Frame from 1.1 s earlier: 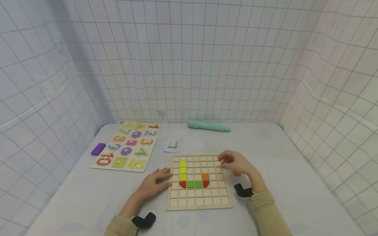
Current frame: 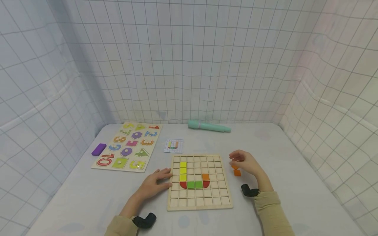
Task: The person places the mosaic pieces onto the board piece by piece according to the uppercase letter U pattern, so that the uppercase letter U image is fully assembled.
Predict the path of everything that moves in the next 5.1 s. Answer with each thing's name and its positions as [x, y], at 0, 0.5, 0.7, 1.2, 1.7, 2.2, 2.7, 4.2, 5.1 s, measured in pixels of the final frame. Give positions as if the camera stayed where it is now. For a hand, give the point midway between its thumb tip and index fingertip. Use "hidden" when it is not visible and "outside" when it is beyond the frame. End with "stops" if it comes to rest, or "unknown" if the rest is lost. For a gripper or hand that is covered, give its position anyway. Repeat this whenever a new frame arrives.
orange square tile: [235, 166] [235, 166] [235, 166] [235, 166] [235, 166] [235, 166] [234, 166] [206, 171] [205, 170]
right hand: [224, 159] [226, 161] [227, 161] [227, 162] [227, 163] [227, 165] [227, 165] [198, 171] [199, 168]

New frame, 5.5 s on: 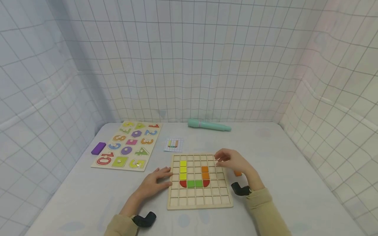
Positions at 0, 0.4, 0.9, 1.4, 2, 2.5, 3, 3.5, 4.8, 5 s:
orange square tile: [238, 173] [238, 173] [238, 173] [238, 173] [238, 173] [238, 173] [238, 173] [238, 173] [234, 168] [233, 166]
right hand: [209, 161] [218, 159] [222, 162] [226, 163] [229, 164] [231, 166] [230, 168] [230, 170] [229, 167] [227, 166]

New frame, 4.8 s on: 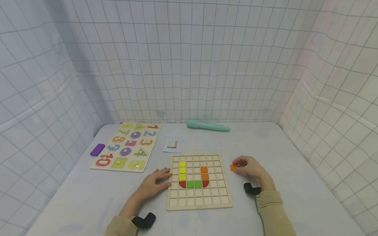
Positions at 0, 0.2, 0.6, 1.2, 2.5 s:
orange square tile: [233, 168] [232, 166] [223, 160] [206, 161] [204, 164]
right hand: [228, 167] [226, 166] [217, 160] [199, 161] unknown

